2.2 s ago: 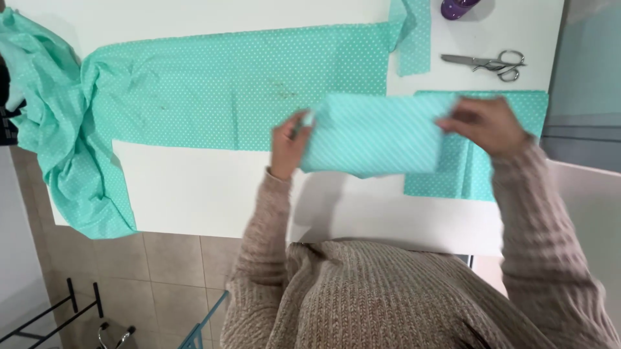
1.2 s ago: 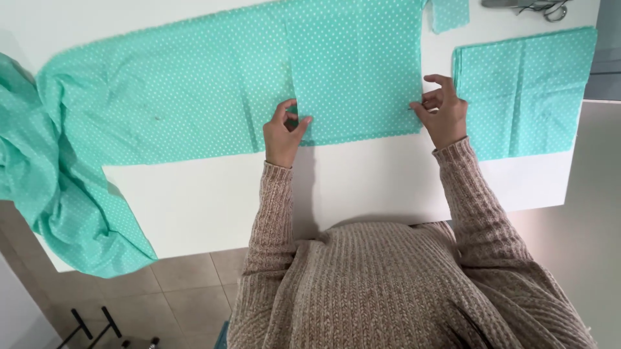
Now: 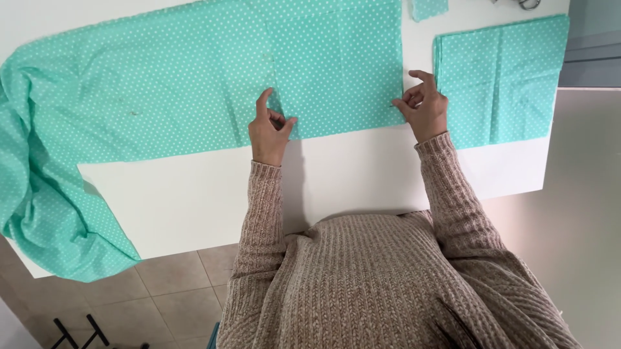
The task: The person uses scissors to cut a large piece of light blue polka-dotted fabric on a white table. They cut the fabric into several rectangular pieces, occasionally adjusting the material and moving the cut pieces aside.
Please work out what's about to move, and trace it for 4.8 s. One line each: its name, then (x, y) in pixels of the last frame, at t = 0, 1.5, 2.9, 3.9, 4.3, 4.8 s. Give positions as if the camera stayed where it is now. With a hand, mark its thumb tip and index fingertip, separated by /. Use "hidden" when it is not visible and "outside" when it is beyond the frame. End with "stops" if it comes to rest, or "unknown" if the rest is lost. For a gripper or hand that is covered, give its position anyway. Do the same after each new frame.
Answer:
large mint polka-dot fabric: (146, 87) (146, 87) (156, 98) stops
mint polka-dot fabric square: (338, 66) (345, 80) stops
metal scissors: (522, 3) outside (318, 175) (300, 166) (299, 160) (298, 152)
left hand: (292, 120)/(270, 89) (261, 131)/(233, 116) (288, 160)/(294, 147) (286, 163)/(287, 143) stops
right hand: (397, 103)/(412, 74) outside (313, 186)/(314, 184) (288, 177)/(295, 187) (286, 169)/(294, 182) (285, 162)/(293, 176)

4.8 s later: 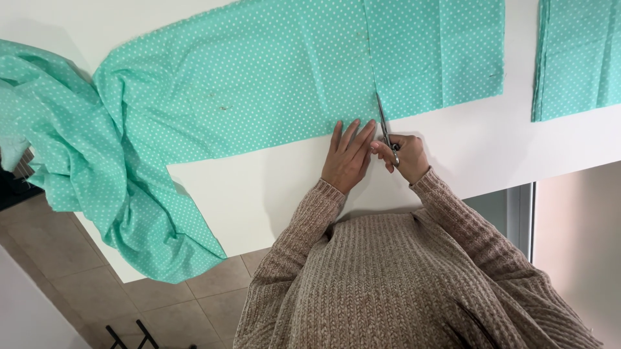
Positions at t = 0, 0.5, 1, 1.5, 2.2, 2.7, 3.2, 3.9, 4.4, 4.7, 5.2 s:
metal scissors: (386, 132) (387, 123) (389, 117) (389, 109) (388, 92) (388, 84) (389, 71) (387, 53) (385, 45) stops
left hand: (370, 145)/(376, 125) (370, 145)/(375, 128) (361, 145)/(366, 132) (361, 145)/(366, 132) (363, 146)/(367, 134) (363, 147)/(368, 133) (363, 148)/(369, 134) (363, 150)/(368, 135) (364, 151)/(367, 136) (364, 150)/(368, 135) (347, 141)/(345, 124)
right hand: (372, 143)/(380, 158) (373, 135)/(382, 152) (373, 129)/(382, 144) (375, 121)/(383, 137) (374, 104)/(381, 122) (374, 95)/(379, 111) (374, 85)/(381, 101) (369, 66)/(378, 86) (365, 55)/(377, 77) (365, 54)/(378, 75) (368, 62)/(379, 79)

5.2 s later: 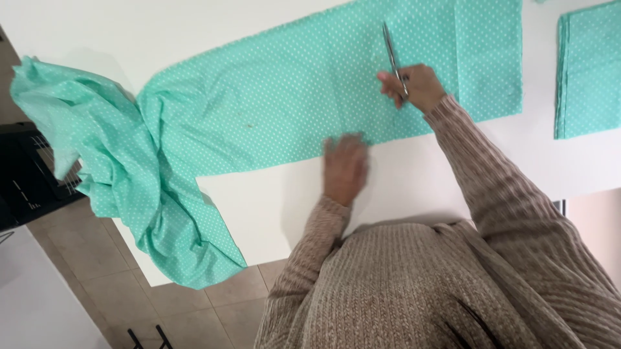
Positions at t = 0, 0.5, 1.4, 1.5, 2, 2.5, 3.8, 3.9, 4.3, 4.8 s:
large mint polka-dot fabric: (248, 107) (247, 116) (288, 130) (297, 133) (339, 131) stops
mint polka-dot fabric square: (456, 64) (450, 72) (481, 111) (486, 111) (482, 98) (488, 89) (507, 77) stops
metal scissors: (395, 64) (471, 71) (508, 114) (544, 111) outside outside outside outside outside outside
left hand: (359, 155)/(357, 139) (227, 145)/(202, 130) (293, 152)/(272, 133) (307, 148)/(285, 128) (515, 135)/(506, 100) (551, 91)/(530, 66) (571, 82)/(552, 56) (572, 82)/(552, 55) (574, 82)/(555, 55) (577, 81)/(557, 54)
right hand: (379, 82)/(390, 97) (438, 92)/(476, 45) (467, 126)/(516, 96) (499, 118)/(552, 86) outside outside outside outside outside outside

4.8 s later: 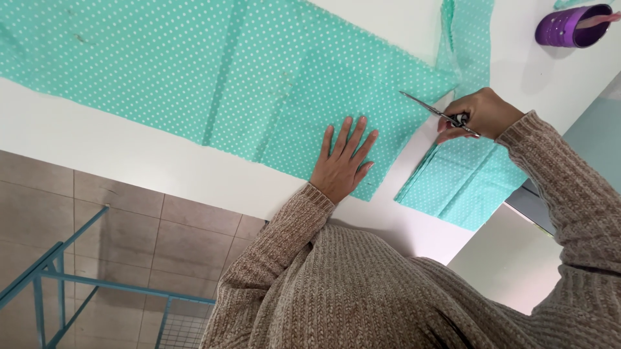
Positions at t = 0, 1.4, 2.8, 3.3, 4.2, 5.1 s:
metal scissors: (441, 114) (426, 103) (407, 85) (399, 81) (383, 69) (367, 62)
right hand: (444, 143)/(444, 132) (425, 130)/(429, 124) (410, 118)/(413, 104) (401, 113)/(405, 98) (385, 103)/(390, 91) (369, 96)/(374, 87)

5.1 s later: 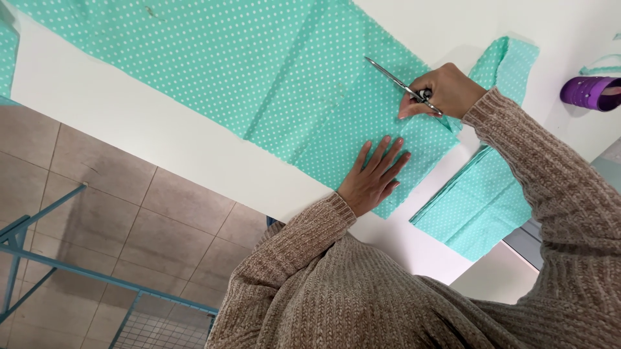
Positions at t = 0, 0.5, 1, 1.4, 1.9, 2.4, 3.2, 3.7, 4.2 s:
large mint polka-dot fabric: (199, 47) (199, 47) (199, 47) (185, 19) outside outside stops
mint polka-dot fabric square: (375, 138) (375, 137) (385, 150) (414, 161) (414, 161) (428, 153) (454, 151) (453, 147) (467, 154)
metal scissors: (406, 87) (407, 85) (441, 133) (376, 184) (368, 204) (370, 219) (319, 207) (320, 205) (341, 206)
left hand: (399, 181)/(407, 151) (400, 181)/(408, 151) (356, 146)/(358, 125) (320, 74)/(340, 51) (314, 59)/(335, 38) (302, 158)/(309, 149) (314, 149)/(313, 146) (325, 161)/(334, 153) (340, 146)/(348, 146)
right hand: (402, 119)/(407, 111) (400, 116)/(407, 107) (425, 154)/(429, 139) (357, 196)/(365, 169) (352, 204)/(368, 185) (354, 206)/(366, 208) (324, 206)/(304, 215) (326, 205)/(305, 214) (340, 205)/(326, 205)

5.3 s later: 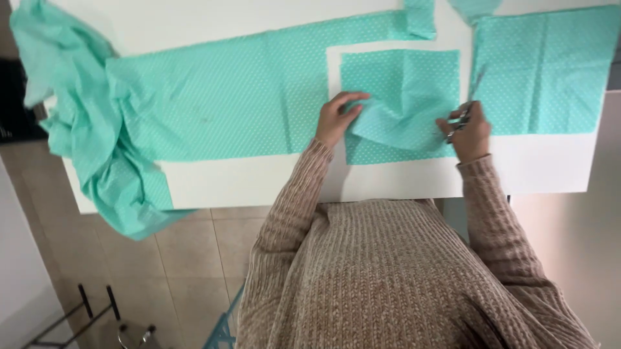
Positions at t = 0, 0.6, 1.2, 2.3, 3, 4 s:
mint polka-dot fabric square: (401, 105) (329, 89) (330, 80) (337, 77) (335, 78) (330, 81)
metal scissors: (466, 111) (419, 104) (413, 103) (410, 111) (410, 113) (416, 116)
left hand: (365, 107)/(367, 96) (299, 122)/(303, 102) (303, 125)/(305, 100) (303, 122)/(305, 99) (302, 118)/(303, 97) (297, 123)/(280, 93)
right hand: (439, 120)/(461, 111) (396, 114)/(412, 110) (391, 117)/(408, 110) (389, 126)/(406, 116) (392, 125)/(406, 117) (397, 123)/(412, 117)

